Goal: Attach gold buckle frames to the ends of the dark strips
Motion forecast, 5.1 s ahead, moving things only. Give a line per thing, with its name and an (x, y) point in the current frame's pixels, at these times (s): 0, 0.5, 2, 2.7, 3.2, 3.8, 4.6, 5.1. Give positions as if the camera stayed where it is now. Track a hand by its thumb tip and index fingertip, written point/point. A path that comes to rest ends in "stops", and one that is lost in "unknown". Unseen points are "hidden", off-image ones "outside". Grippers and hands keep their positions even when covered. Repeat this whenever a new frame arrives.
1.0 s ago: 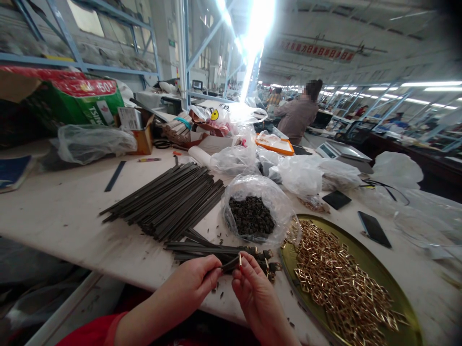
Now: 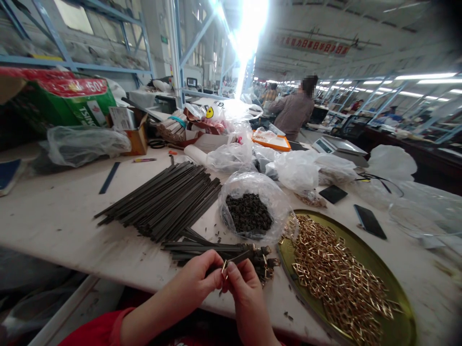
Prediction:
dark strip: (219, 266) (201, 275) (216, 271) (216, 246) (208, 248) (218, 265) (217, 258) (213, 269)
gold buckle frame: (224, 270) (215, 275) (228, 273) (227, 244) (224, 240) (228, 263) (227, 262) (222, 268)
small dark keeper loop: hidden hidden hidden hidden (232, 237) (232, 258) (232, 254) hidden
left hand: (228, 269)/(223, 278) (217, 278)/(212, 283) (215, 276)/(221, 257) (230, 241)/(228, 250) (228, 240)/(226, 248) (228, 268)/(227, 274) (228, 260)/(225, 267) (220, 272)/(218, 281)
right hand: (231, 263)/(228, 264) (229, 280)/(221, 275) (230, 272)/(227, 265) (247, 217)/(244, 216) (234, 233)/(231, 240) (233, 249)/(229, 258) (233, 250)/(233, 249) (227, 266)/(226, 270)

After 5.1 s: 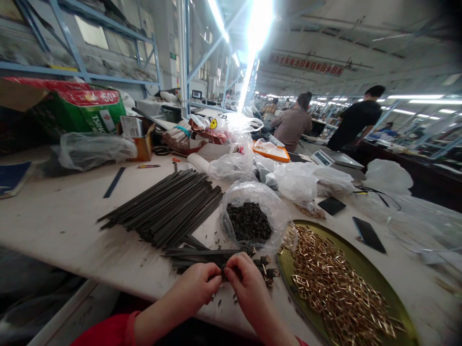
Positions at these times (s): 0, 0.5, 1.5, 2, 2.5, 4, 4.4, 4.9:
dark strip: (215, 276) (216, 269) (213, 286) (218, 292) (220, 281) (220, 309) (217, 292) (220, 295)
gold buckle frame: (224, 275) (226, 277) (230, 282) (236, 290) (245, 272) hidden (231, 292) (231, 295)
small dark keeper loop: hidden hidden (221, 284) (222, 282) (223, 280) hidden (222, 291) (223, 294)
left hand: (222, 279)/(219, 288) (225, 270)/(227, 271) (220, 284)/(220, 260) (226, 288)/(219, 298) (228, 278)/(226, 277) (228, 310)/(226, 336) (223, 298)/(224, 313) (225, 302)/(222, 319)
right hand: (228, 273)/(228, 278) (226, 266)/(227, 266) (224, 286)/(222, 274) (221, 291)/(223, 286) (233, 265)/(230, 275) (228, 306)/(220, 285) (234, 291)/(225, 282) (237, 291)/(230, 286)

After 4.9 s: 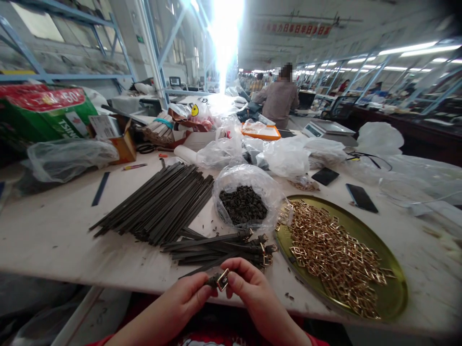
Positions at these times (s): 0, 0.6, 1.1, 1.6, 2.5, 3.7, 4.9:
dark strip: (212, 282) (219, 275) (225, 233) hidden hidden hidden hidden
small dark keeper loop: (215, 281) (223, 275) hidden hidden hidden hidden hidden
dark strip: hidden hidden hidden hidden (209, 232) (206, 261) (206, 257)
small dark keeper loop: hidden hidden hidden hidden hidden (237, 236) (222, 249)
left hand: (217, 288)/(217, 303) (227, 286)/(230, 291) (209, 237)/(211, 241) (197, 205)/(193, 206) (212, 235)/(211, 239) (209, 256)/(213, 258) (214, 256)/(215, 263)
right hand: (228, 275)/(223, 271) (216, 292)/(217, 272) (249, 236)/(247, 234) (244, 241)/(241, 230) (242, 206)/(239, 206) (234, 237)/(239, 238) (225, 252)/(230, 253)

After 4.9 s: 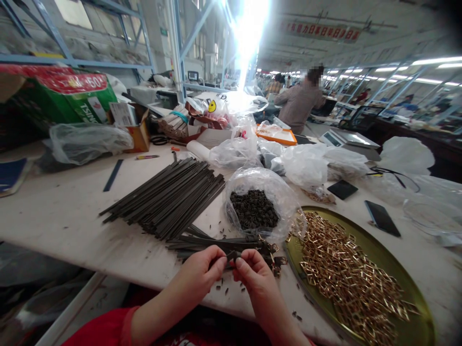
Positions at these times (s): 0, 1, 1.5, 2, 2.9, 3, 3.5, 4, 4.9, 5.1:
dark strip: (216, 262) hidden hidden hidden (221, 264) (219, 265) (220, 270) (219, 270) (228, 265) (228, 269)
gold buckle frame: hidden hidden hidden (297, 238) (236, 265) (234, 266) (231, 267) (233, 271) (233, 270) (241, 265)
right hand: (237, 261)/(241, 262) (269, 269)/(267, 260) (322, 242)/(322, 238) (299, 237)/(298, 243) (242, 260)/(239, 257) (241, 261)/(237, 257) (239, 280)/(227, 272) (234, 275)/(234, 268) (241, 270)/(238, 261) (243, 269)/(242, 261)

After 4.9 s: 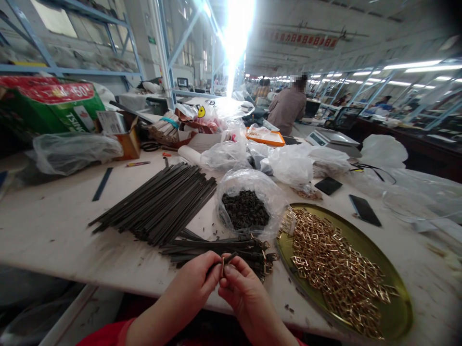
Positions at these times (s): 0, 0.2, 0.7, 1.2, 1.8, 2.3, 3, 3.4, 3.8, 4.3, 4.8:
dark strip: (219, 263) (218, 267) (216, 268) (215, 271) (207, 278) (209, 287) (212, 293) (213, 291) (213, 284) (213, 276) (220, 273)
gold buckle frame: (223, 267) (231, 262) (229, 261) (223, 272) (219, 280) (220, 288) (225, 293) (227, 291) (224, 281) (223, 275) (230, 270)
left hand: (222, 266)/(223, 275) (221, 270)/(221, 275) (221, 273)/(220, 278) (223, 274)/(219, 283) (223, 279)/(220, 289) (222, 290)/(220, 299) (221, 295)/(223, 304) (223, 294)/(225, 303) (225, 284)/(227, 293) (220, 274)/(221, 285) (225, 284)/(232, 259)
right hand: (229, 266)/(228, 259) (232, 265)/(232, 259) (231, 263)/(230, 264) (227, 265)/(228, 272) (225, 287)/(220, 285) (223, 310)/(220, 300) (229, 296)/(234, 301) (234, 295)/(234, 300) (233, 285)/(231, 277) (229, 287)/(222, 274) (234, 267)/(234, 262)

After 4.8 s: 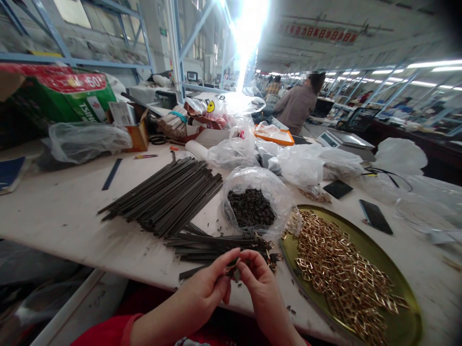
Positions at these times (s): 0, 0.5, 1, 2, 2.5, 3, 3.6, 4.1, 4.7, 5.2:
dark strip: (225, 269) (222, 246) (212, 243) (220, 255) (225, 265) (225, 256) (219, 267) (216, 278) (219, 283) (226, 271)
gold buckle frame: (235, 267) (234, 241) (227, 236) (232, 252) hidden hidden hidden (238, 274) (238, 282) (249, 263)
small dark keeper loop: hidden hidden (244, 215) (238, 252) (236, 262) (237, 252) hidden hidden hidden (234, 268)
left hand: (229, 280)/(237, 256) (236, 241)/(232, 250) (230, 232)/(228, 240) (231, 252)/(233, 256) (230, 265)/(233, 274) (230, 255)/(232, 252) (229, 273)/(224, 270) (230, 284)/(227, 287) (229, 292)/(224, 288) (235, 275)/(230, 272)
right hand: (240, 264)/(239, 259) (246, 215)/(243, 214) (242, 216)/(242, 220) (241, 251)/(236, 253) (241, 255)/(234, 262) (233, 257)/(235, 260) (229, 259)/(227, 252) (227, 276)/(226, 264) (225, 284)/(227, 283) (240, 260)/(238, 267)

